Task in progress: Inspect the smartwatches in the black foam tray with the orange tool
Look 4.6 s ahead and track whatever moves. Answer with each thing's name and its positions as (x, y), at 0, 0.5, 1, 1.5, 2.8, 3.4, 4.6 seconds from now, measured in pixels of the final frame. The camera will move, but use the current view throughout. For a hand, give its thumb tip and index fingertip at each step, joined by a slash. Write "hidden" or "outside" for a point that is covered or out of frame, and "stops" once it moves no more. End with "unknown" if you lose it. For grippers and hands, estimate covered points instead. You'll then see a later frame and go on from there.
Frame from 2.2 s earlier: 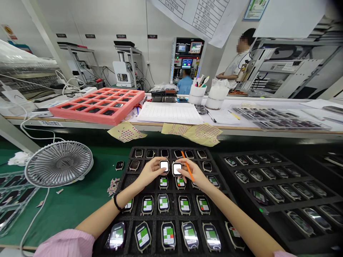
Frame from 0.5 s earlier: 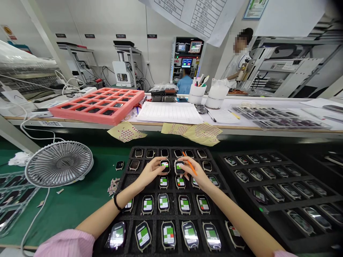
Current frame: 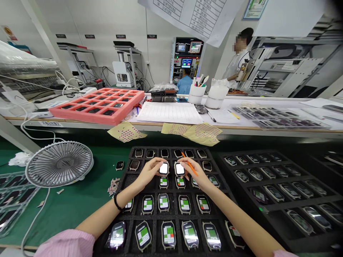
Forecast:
orange stick tool: (190, 164) (189, 165) (189, 166) (190, 164) (192, 164) (187, 166) (184, 175)
silver smartwatch body: (164, 168) (164, 167) (164, 167) (161, 169) (163, 166) (172, 169) (172, 180)
silver smartwatch body: (179, 168) (178, 168) (178, 168) (182, 169) (181, 167) (178, 168) (178, 177)
left hand: (164, 162)/(166, 162) (167, 166)/(166, 161) (168, 169)/(166, 162) (166, 164)/(164, 163) (169, 172)/(166, 160) (172, 176)/(176, 164) (174, 185)/(182, 172)
right hand: (181, 163)/(178, 163) (178, 169)/(177, 162) (176, 172)/(177, 164) (178, 166)/(180, 164) (181, 163)/(180, 161) (178, 166)/(174, 160) (176, 184)/(172, 172)

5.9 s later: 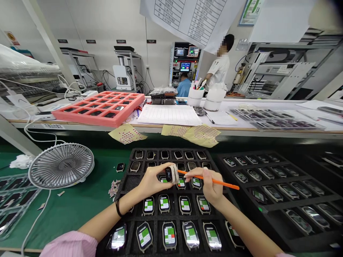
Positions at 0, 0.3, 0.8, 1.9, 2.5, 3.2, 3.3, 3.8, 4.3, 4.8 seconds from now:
orange stick tool: (209, 180) (207, 180) (206, 169) (172, 170) (184, 170) (187, 170) (190, 166) (188, 164) stops
silver smartwatch body: (170, 174) (170, 174) (172, 169) (133, 175) (132, 178) (131, 181) stops
silver smartwatch body: (176, 173) (176, 174) (176, 169) (161, 178) hidden hidden hidden hidden hidden hidden
silver smartwatch body: (163, 181) (163, 181) (163, 181) (163, 181) (163, 181) (165, 183) (167, 178) (169, 171) stops
silver smartwatch body: (181, 183) (181, 183) (181, 183) hidden (179, 184) (180, 177) (181, 172) (182, 169) (180, 172) (178, 171)
left hand: (171, 182)/(175, 165) (171, 182)/(176, 165) (174, 177)/(175, 162) (138, 182)/(139, 168) (156, 186)/(157, 182) (167, 176)/(167, 183) (168, 171)/(168, 177) (173, 173)/(173, 165) (171, 169)/(173, 165) (169, 166)/(173, 164)
right hand: (203, 171)/(186, 178) (202, 172)/(184, 179) (196, 164)/(188, 169) (158, 174)/(170, 174) (175, 170)/(180, 173) (179, 168)/(175, 171) (179, 165)/(175, 166) (180, 166)/(177, 163) (181, 166)/(176, 164) (180, 171)/(175, 163)

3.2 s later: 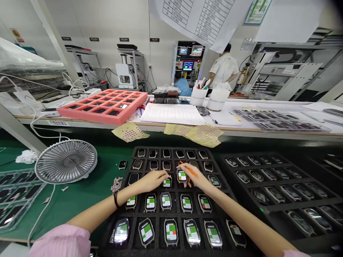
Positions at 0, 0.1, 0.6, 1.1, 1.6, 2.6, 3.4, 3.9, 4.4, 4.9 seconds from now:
silver smartwatch body: (167, 181) (169, 177) (171, 169) (170, 171) (170, 170) (171, 169) (170, 168) (170, 170) (170, 167) (169, 171)
silver smartwatch body: (182, 176) (183, 171) (184, 168) (183, 170) (181, 169) (182, 170) (181, 169) (184, 170) (182, 167) (185, 171)
left hand: (170, 174)/(169, 181) (171, 169)/(170, 176) (176, 171)/(176, 164) (173, 167)/(176, 163) (172, 164)/(176, 163) (172, 165)/(175, 162) (172, 167)/(174, 162) (170, 164)/(175, 163) (173, 170)/(174, 159) (172, 165)/(174, 166)
right hand: (181, 167)/(177, 170) (182, 164)/(178, 164) (183, 165)/(180, 162) (184, 165)/(179, 162) (182, 169)/(178, 162) (184, 167)/(179, 162) (181, 173)/(178, 161) (183, 168)/(179, 163) (183, 171)/(179, 160) (184, 165)/(180, 163)

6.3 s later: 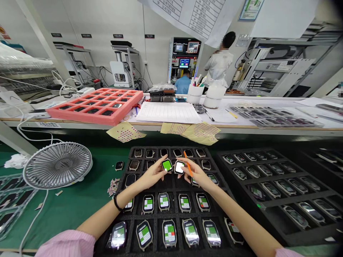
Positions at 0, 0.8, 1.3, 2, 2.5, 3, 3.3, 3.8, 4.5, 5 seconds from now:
orange stick tool: (189, 164) (190, 163) (190, 163) (188, 164) (184, 166) (182, 169) (187, 175) (186, 175) (203, 170) (203, 170)
silver smartwatch body: (167, 166) (167, 167) (165, 166) (165, 167) (172, 171) (168, 174) (171, 177) (172, 180) (167, 173) (168, 174)
silver smartwatch body: (180, 167) (183, 167) (183, 168) (182, 168) (179, 172) (176, 173) (178, 175) (178, 179) (174, 173) (175, 173)
left hand: (170, 171)/(169, 154) (168, 169)/(169, 155) (170, 170)/(170, 158) (171, 175)/(170, 157) (173, 177)/(177, 163) (172, 176)/(177, 166) (174, 179)/(180, 169) (176, 185)/(181, 172) (174, 182)/(174, 165) (175, 183)/(175, 167)
right hand: (181, 167)/(176, 160) (181, 166)/(178, 161) (181, 165)/(179, 161) (178, 175)/(177, 162) (178, 166)/(172, 162) (177, 181)/(168, 167) (182, 183)/(170, 172) (176, 184)/(171, 171) (205, 163)/(190, 171) (202, 165)/(188, 171)

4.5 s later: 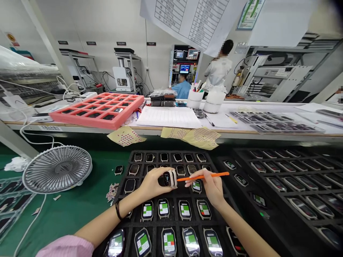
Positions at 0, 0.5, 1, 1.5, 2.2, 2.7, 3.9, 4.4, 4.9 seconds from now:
orange stick tool: (204, 176) (204, 176) (205, 177) (201, 178) (204, 176) (204, 177) (204, 180) (190, 176) (190, 175)
right hand: (205, 169)/(190, 177) (203, 171)/(189, 177) (204, 171)/(189, 179) (198, 173)/(184, 180) (203, 170)/(189, 179) (203, 170)/(189, 179) (202, 173)/(188, 183) (179, 179)/(189, 179) (180, 177)/(191, 179)

